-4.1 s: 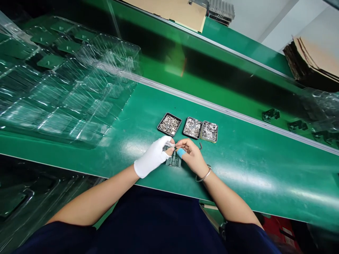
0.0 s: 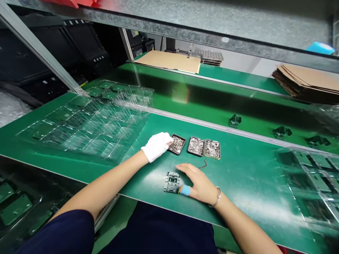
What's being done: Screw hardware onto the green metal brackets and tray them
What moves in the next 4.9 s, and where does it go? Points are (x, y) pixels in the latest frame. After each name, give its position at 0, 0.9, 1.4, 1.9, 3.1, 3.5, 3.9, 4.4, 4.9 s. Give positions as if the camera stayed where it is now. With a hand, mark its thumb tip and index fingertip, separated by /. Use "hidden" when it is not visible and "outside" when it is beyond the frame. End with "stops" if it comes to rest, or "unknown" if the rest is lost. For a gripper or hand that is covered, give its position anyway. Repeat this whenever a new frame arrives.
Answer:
green metal bracket: (172, 182) (172, 182) (172, 182) (172, 182) (174, 178) (177, 173) (179, 173) (181, 173) (176, 173)
left hand: (170, 142)/(169, 145) (175, 138)/(170, 143) (180, 154)/(176, 160) (172, 158)/(170, 164) (178, 183)/(180, 170) (180, 171)/(184, 165) (180, 170)/(184, 166) (179, 173)/(183, 165) (176, 175)/(174, 160)
right hand: (177, 191)/(176, 169) (189, 173)/(183, 162) (181, 160)/(178, 158) (182, 165)/(177, 167) (184, 173)/(182, 175) (186, 173)/(185, 173) (189, 175)/(183, 173) (187, 173)/(182, 173) (201, 149)/(196, 148)

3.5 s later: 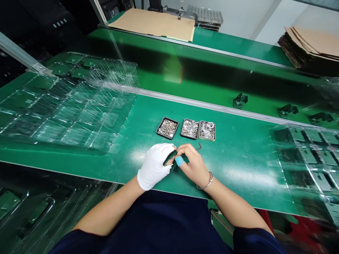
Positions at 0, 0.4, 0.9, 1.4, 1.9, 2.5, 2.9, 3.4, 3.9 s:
left hand: (173, 156)/(177, 150) (173, 154)/(177, 151) (173, 158)/(176, 149) (169, 160)/(167, 145) (160, 152)/(163, 150) (173, 160)/(170, 165) (173, 171)/(168, 148) (170, 164)/(173, 146) (173, 166)/(173, 150)
right hand: (179, 157)/(177, 158) (183, 159)/(176, 157) (181, 157)/(175, 157) (196, 131)/(190, 130) (188, 135)/(186, 136) (173, 161)/(174, 161) (181, 156)/(180, 159) (177, 156)/(176, 157) (181, 156)/(173, 153)

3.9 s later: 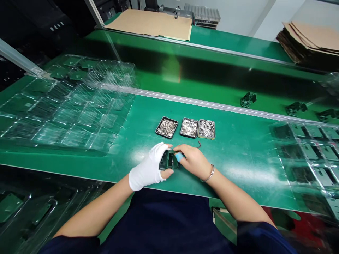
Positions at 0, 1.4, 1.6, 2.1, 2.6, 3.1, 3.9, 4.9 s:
green metal bracket: (168, 159) (168, 156) (167, 156) (167, 157) (168, 158) (174, 157) (174, 153) (171, 157)
black hex key: (199, 146) (179, 153) (178, 152) (178, 154) (196, 149) stops
left hand: (172, 165)/(172, 149) (164, 164)/(166, 148) (163, 164)/(165, 148) (164, 164)/(165, 148) (169, 171)/(164, 145) (172, 164)/(175, 145) (175, 160)/(172, 165) (170, 151)/(176, 145)
right hand: (181, 155)/(172, 152) (189, 157)/(179, 156) (187, 158)/(179, 157) (187, 160)/(180, 160) (176, 162)/(176, 162) (212, 132)/(205, 131) (180, 163)/(177, 161) (176, 149)/(175, 150)

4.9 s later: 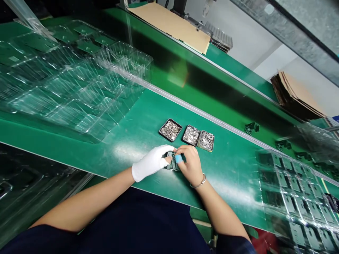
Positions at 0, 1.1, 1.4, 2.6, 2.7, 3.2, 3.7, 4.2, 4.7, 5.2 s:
green metal bracket: (172, 162) (172, 164) (175, 162) (229, 113) (235, 116) stops
green metal bracket: hidden hidden hidden hidden hidden (98, 35) (156, 164) (169, 173) stops
left hand: (171, 156)/(176, 150) (175, 154)/(176, 154) (173, 155)/(176, 148) (111, 96)/(113, 100) (92, 63)/(93, 64) (106, 34)/(103, 27) (154, 147)/(162, 163) (165, 129)/(163, 131) (167, 128)/(166, 129) (167, 129)/(165, 129)
right hand: (178, 155)/(176, 156) (178, 157)/(176, 156) (177, 158)/(176, 153) (234, 112)/(231, 109) (225, 126)/(225, 118) unknown

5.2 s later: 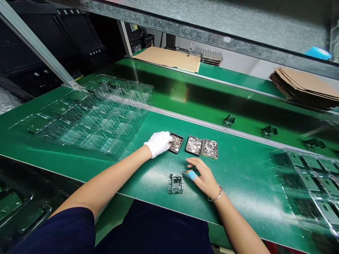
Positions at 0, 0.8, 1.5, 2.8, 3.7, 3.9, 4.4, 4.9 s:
green metal bracket: (176, 183) (176, 183) (176, 183) (175, 179) (176, 174) (177, 175) (173, 172) (173, 171)
left hand: (170, 143)/(169, 143) (179, 155)/(174, 161) (173, 175)/(173, 164) (177, 184)/(178, 169) (179, 171)/(181, 167) (178, 174)/(179, 166) (174, 175)/(172, 160) (171, 161)/(175, 159)
right hand: (189, 172)/(185, 162) (190, 167)/(185, 162) (191, 171)/(188, 174) (186, 177)/(182, 178) (184, 175)/(181, 175) (184, 174)/(179, 173) (200, 148)/(194, 146) (198, 147)/(197, 149)

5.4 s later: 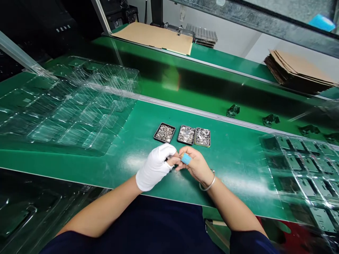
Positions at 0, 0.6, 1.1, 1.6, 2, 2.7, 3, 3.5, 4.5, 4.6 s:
green metal bracket: (165, 162) (166, 162) (167, 166) (165, 172) (169, 161) (164, 160) (164, 160) (165, 158) (175, 163) (175, 163)
black hex key: (196, 157) (196, 157) (196, 157) (196, 157) (188, 157) (175, 157) (175, 159) (179, 158) (191, 155) (191, 155)
left hand: (179, 155)/(177, 159) (167, 169)/(166, 151) (168, 169)/(172, 154) (165, 161)/(166, 164) (164, 161)/(162, 146) (163, 169)/(163, 155) (163, 169)/(163, 155) (166, 170)/(163, 154) (163, 164)/(163, 145) (161, 156)/(162, 146)
right hand: (180, 155)/(180, 155) (176, 162)/(175, 164) (177, 162)/(173, 162) (174, 165)/(168, 164) (180, 156)/(176, 155) (184, 164)/(175, 163) (185, 165)/(176, 164) (179, 160)/(176, 157) (211, 139)/(205, 139) (209, 139)/(204, 139)

